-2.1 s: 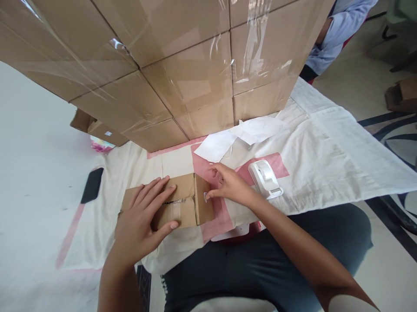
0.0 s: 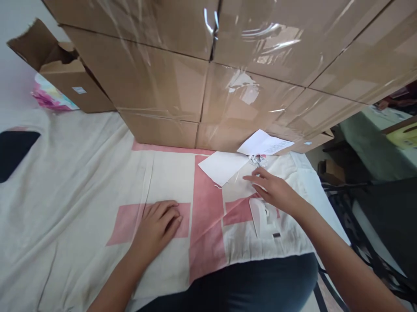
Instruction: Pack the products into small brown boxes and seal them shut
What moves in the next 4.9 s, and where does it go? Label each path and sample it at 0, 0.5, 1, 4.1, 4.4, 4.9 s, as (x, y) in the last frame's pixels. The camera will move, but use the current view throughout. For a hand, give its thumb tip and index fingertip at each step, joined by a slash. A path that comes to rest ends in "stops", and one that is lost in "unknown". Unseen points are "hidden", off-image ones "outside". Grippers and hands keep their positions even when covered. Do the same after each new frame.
small brown cardboard box: (75, 82) (75, 82) (75, 82) (187, 248) (189, 255) (201, 241)
pastel pack of wet wipes: (52, 95) (52, 95) (52, 95) hidden outside (203, 244)
folded white paper: (223, 166) (235, 163) (251, 165) (254, 169) stops
left hand: (178, 217)/(178, 219) (176, 228)/(180, 221) (176, 228)/(181, 220) unknown
right hand: (256, 184)/(247, 179) (258, 173)/(260, 175) (271, 166)/(271, 164) (237, 298)/(210, 276) (237, 268)/(228, 262) (239, 280)/(251, 262)

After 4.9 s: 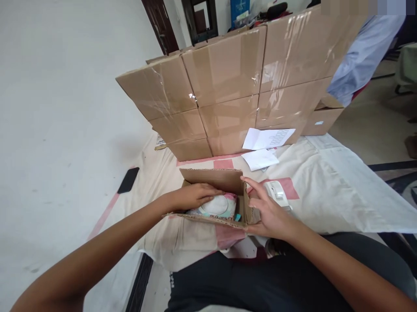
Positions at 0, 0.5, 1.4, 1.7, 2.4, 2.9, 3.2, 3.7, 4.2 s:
small brown cardboard box: (214, 205) (212, 203) (206, 201) (209, 197) (203, 194) stops
pastel pack of wet wipes: (215, 206) (217, 204) (213, 188) stops
left hand: (213, 199)/(225, 195) (208, 216)/(220, 192) (175, 196)/(191, 186) (190, 205)/(178, 174) (277, 258)/(283, 248) (289, 216)/(279, 184) (288, 216)/(280, 185) (291, 218)/(279, 183) (293, 220)/(279, 183)
right hand: (239, 226)/(245, 212) (241, 219)/(249, 207) (240, 214)/(236, 193) (239, 203)/(242, 176) (290, 188)/(289, 196) (281, 200)/(286, 211) (281, 198)/(293, 210) (282, 198)/(297, 212) (285, 202)/(304, 219)

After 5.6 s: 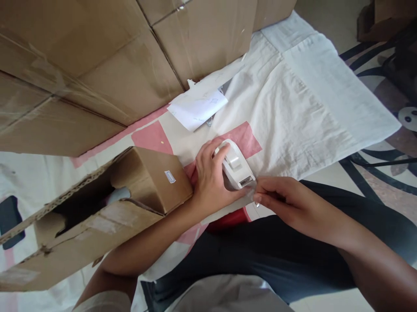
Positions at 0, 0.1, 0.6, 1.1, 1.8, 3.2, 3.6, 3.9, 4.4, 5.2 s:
small brown cardboard box: (98, 217) (98, 217) (98, 217) (98, 217) (96, 223) (77, 231) stops
white sheet of label stickers: (210, 82) (210, 82) (210, 82) (210, 82) (210, 82) hidden (236, 41) (259, 76) (212, 72) (237, 54)
white tape dispenser: (236, 165) (236, 168) (229, 168) (229, 168) (229, 168) (229, 168) (229, 171) (229, 172) (229, 176) (229, 176)
left hand: (253, 187)/(231, 146) (253, 196)/(237, 156) (210, 261)/(201, 222) (154, 293)/(162, 287) (27, 295)/(26, 294) (130, 253)/(120, 227) (236, 163)/(234, 147) (228, 157)/(218, 136) (223, 117)/(194, 91) (195, 114)/(200, 101)
right hand: (251, 193)/(267, 208) (251, 196)/(266, 213) (201, 244)/(207, 251) (165, 285)/(178, 277) (108, 216)/(90, 184) (159, 113)/(154, 85) (234, 51)/(235, 59) (263, 36)/(272, 30) (204, 103)/(209, 58) (207, 107)/(210, 83)

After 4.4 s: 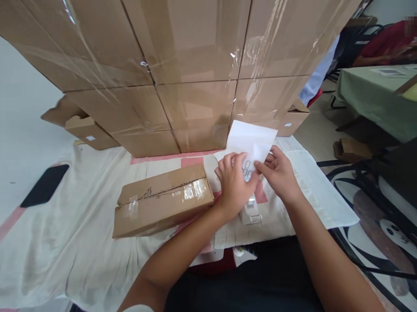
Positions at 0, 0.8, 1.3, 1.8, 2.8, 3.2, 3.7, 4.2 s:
small brown cardboard box: (164, 201) (164, 201) (164, 201) (164, 201) (164, 206) (164, 208) (165, 211) (165, 213)
white sheet of label stickers: (250, 149) (265, 148) (257, 160) stops
small white label sticker: hidden hidden hidden (258, 168) (196, 200) (195, 201) stops
left hand: (255, 172)/(247, 157) (242, 165)/(247, 161) (243, 161)/(241, 163) (255, 183)/(253, 183) unknown
right hand: (252, 164)/(258, 150) (252, 166)/(256, 157) (268, 161)/(277, 156) (254, 166)/(261, 172) (193, 199)/(200, 205) (192, 200)/(200, 205) (188, 197)/(200, 204) (190, 213)/(195, 191)

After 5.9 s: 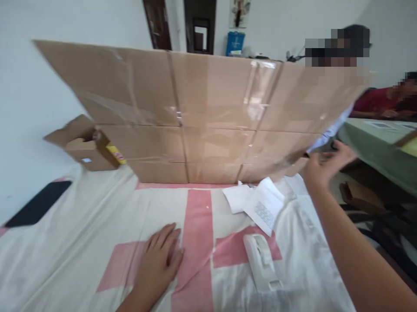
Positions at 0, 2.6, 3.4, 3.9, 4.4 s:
small brown box with torn flaps: (91, 150) outside (146, 307) (155, 298) (150, 301)
left hand: (178, 251)/(180, 232) outside/(20, 236) (103, 308)/(121, 298) (125, 289)/(130, 291) (113, 258)/(115, 223)
right hand: (312, 151)/(332, 135) outside outside/(202, 310) outside/(188, 311) outside/(195, 268)

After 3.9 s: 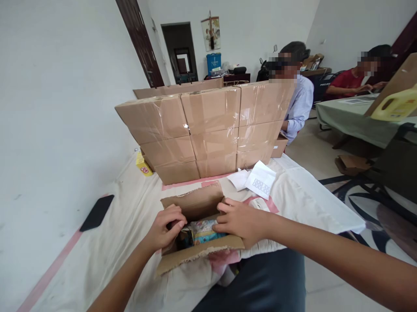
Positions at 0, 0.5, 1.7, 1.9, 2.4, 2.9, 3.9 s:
small brown box with torn flaps: (199, 230) (197, 225) (190, 222) stops
white tape dispenser: (259, 205) (259, 205) (259, 205) (264, 215) (263, 213) (263, 213) (242, 206)
left hand: (183, 221)/(185, 227) (171, 212)/(167, 195) (294, 256)/(298, 233) (281, 236)/(277, 206) (271, 230)/(264, 198) (272, 230)/(263, 198) (211, 275)/(205, 276)
right hand: (225, 246)/(219, 234) (226, 224)/(217, 203) (271, 203)/(273, 205) (265, 210)/(269, 214) (272, 220)/(287, 231) (273, 233)/(283, 243) (242, 228)/(244, 234)

